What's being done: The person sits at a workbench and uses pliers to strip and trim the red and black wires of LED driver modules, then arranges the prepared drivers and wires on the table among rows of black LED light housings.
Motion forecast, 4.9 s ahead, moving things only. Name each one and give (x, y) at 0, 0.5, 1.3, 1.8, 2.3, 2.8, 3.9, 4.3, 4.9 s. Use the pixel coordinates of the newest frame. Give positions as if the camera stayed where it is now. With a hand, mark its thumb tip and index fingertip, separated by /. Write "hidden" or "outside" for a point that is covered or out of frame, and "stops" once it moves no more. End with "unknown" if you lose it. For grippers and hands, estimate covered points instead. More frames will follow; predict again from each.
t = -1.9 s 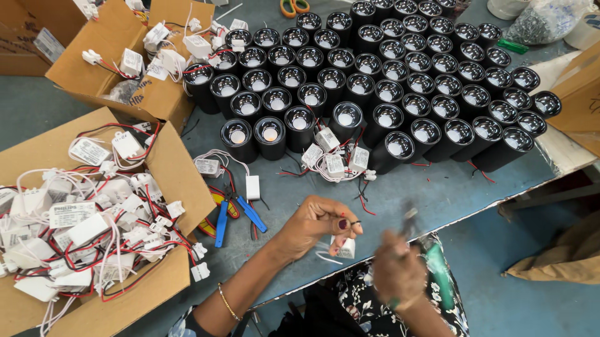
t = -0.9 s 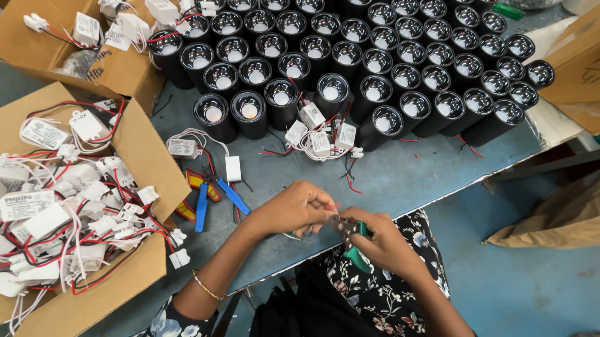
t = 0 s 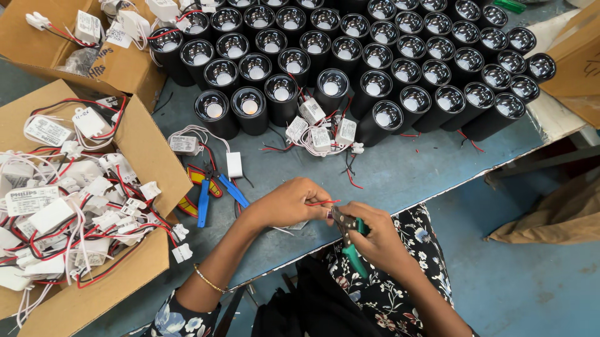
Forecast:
green-handled wire stripper pliers: (350, 240) (373, 241) (379, 264) (439, 268) (447, 221) (373, 224) (378, 238) (374, 235) (377, 239)
left hand: (327, 220)/(327, 222) (333, 224)/(329, 225) (340, 242)/(332, 249) (337, 232)/(327, 239) (336, 203)/(345, 215) (333, 203)/(334, 216) (340, 198)/(345, 205) (340, 200)/(343, 206) (343, 197)/(351, 202)
right hand: (349, 228)/(336, 217) (350, 223)/(340, 235) (359, 246)/(357, 254) (413, 244)/(406, 251) (437, 195)/(430, 211) (353, 214)/(347, 199) (370, 226)/(344, 219) (367, 252)/(346, 219) (385, 222)/(351, 216)

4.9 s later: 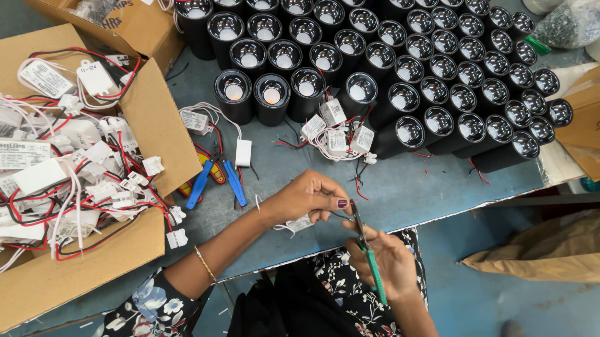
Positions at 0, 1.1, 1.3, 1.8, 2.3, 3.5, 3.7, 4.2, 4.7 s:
green-handled wire stripper pliers: (368, 251) (387, 229) (386, 224) (432, 110) (425, 186) (381, 212) (383, 209) (361, 214) (369, 206)
white LED driver with wires: (300, 223) (297, 223) (297, 222) (373, 128) stops
white LED driver with wires: (243, 153) (243, 153) (243, 153) (243, 153) hidden (324, 174) (325, 184) (312, 207) (318, 211)
left hand: (344, 204)/(349, 210) (341, 207)/(344, 211) (342, 206)/(345, 209) (329, 162)/(336, 149) (266, 141)/(242, 121) (311, 175)/(304, 168) (317, 183)/(310, 176) (331, 197)/(336, 195) (339, 201)/(334, 191)
right hand: (379, 236)/(346, 223) (354, 211)/(354, 206) (357, 205)/(354, 201) (423, 98)/(428, 89) (416, 164)/(399, 157) (371, 190)/(357, 192) (373, 186)/(359, 191) (349, 196)/(345, 200) (354, 190)/(354, 184)

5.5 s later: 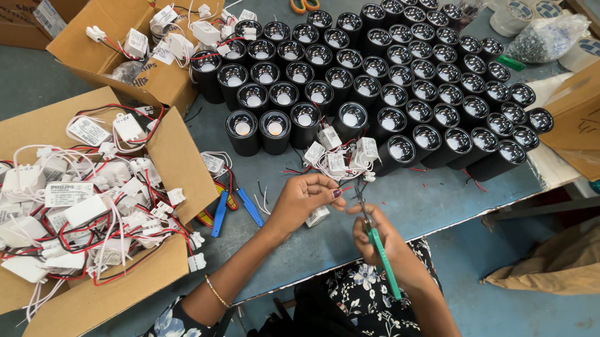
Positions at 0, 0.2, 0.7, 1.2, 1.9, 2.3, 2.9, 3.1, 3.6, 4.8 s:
green-handled wire stripper pliers: (377, 240) (375, 241) (376, 243) (373, 246) (371, 246) (368, 244) (384, 250) (404, 223) (388, 254) (361, 249)
white LED driver with wires: (317, 215) (318, 219) (316, 221) (318, 223) (319, 224) (320, 227) (329, 230) (316, 222) stops
left hand: (333, 193)/(337, 190) (335, 197)/(341, 193) (336, 199)/(341, 195) (337, 200)/(344, 196) (339, 201)/(346, 197) (343, 204)/(347, 205) (344, 207)/(354, 208) (335, 198)/(346, 199) (337, 208)/(339, 203) (338, 205)/(341, 203)
right hand: (353, 246)/(350, 210) (355, 258)/(346, 210) (356, 246)/(343, 209) (358, 234)/(342, 211) (360, 250)/(347, 211) (351, 250)/(347, 210) (384, 251)/(356, 214) (401, 223)/(376, 192) (357, 262)/(357, 218) (340, 270)/(355, 211)

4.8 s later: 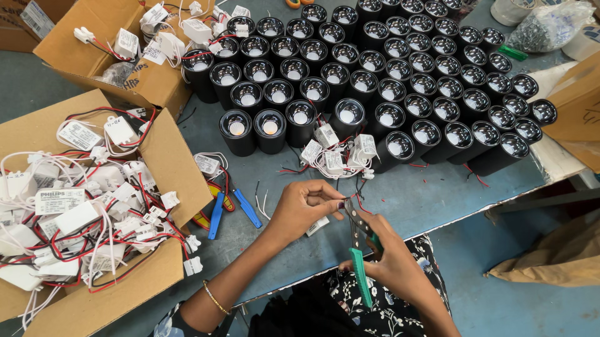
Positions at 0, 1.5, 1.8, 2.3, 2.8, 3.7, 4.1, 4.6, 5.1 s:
green-handled wire stripper pliers: (361, 247) (366, 244) (370, 252) (398, 232) (389, 232) (372, 248) (370, 254) (374, 270) (481, 296)
white LED driver with wires: (317, 225) (311, 231) (316, 230) (319, 229) (323, 238) hidden hidden hidden hidden
left hand: (337, 204)/(340, 201) (338, 207)/(340, 207) (342, 206)/(347, 207) (344, 213)/(349, 197) (348, 224)/(349, 221) (346, 231)/(344, 230) (344, 233)/(341, 232) (347, 249)/(337, 245) (335, 222)/(325, 220)
right hand: (340, 269)/(355, 209) (358, 252)/(341, 227) (373, 248)/(345, 223) (371, 225)/(367, 209) (364, 221)/(361, 221) (362, 238)/(356, 232) (357, 235)/(355, 248) (362, 251)/(364, 262) (446, 266)/(445, 273)

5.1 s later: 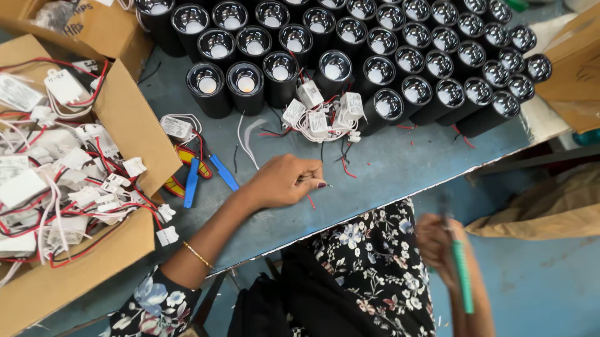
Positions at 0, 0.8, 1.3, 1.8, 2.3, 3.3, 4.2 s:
green-handled wire stripper pliers: (457, 253) (345, 218) (400, 222) (380, 162) (360, 158) (366, 149) (363, 150)
white LED driver with wires: hidden hidden hidden (273, 171) (259, 145) (291, 117) (291, 117)
white LED driver with wires: (176, 127) (176, 127) (176, 127) (176, 127) (176, 127) (176, 127) (209, 114)
left hand: (320, 187)/(310, 186) (321, 178)/(315, 178) (310, 161)/(304, 163) (295, 146)/(298, 145) (248, 105)/(256, 104) (201, 147)/(176, 142) (189, 105)/(191, 94)
right hand: (427, 227)/(425, 233) (324, 202)/(313, 210) (380, 201)/(369, 212) (381, 139)/(363, 151) (362, 133)/(347, 144) stops

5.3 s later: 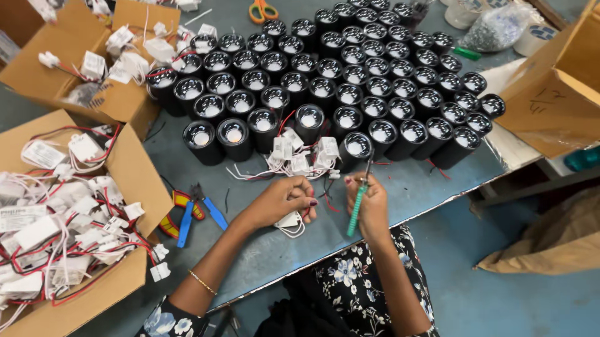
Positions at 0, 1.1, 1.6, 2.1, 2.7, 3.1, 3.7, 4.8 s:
green-handled wire stripper pliers: (359, 195) (361, 225) (361, 235) (363, 237) (363, 238) (361, 236) (363, 237) (363, 241)
white LED driver with wires: (289, 220) (302, 209) (310, 218) (306, 218) (307, 219) (307, 220) (310, 221) (312, 225)
left hand: (312, 202)/(309, 200) (320, 188)/(325, 187) (328, 197)/(337, 194) (328, 200)/(334, 198) stops
right hand: (349, 180)/(347, 182) (337, 242)/(340, 196) (344, 251)/(336, 205) (340, 243)/(334, 206) (350, 231)/(334, 206) (352, 246)/(335, 206) (350, 246)/(340, 207) (347, 248)/(335, 208)

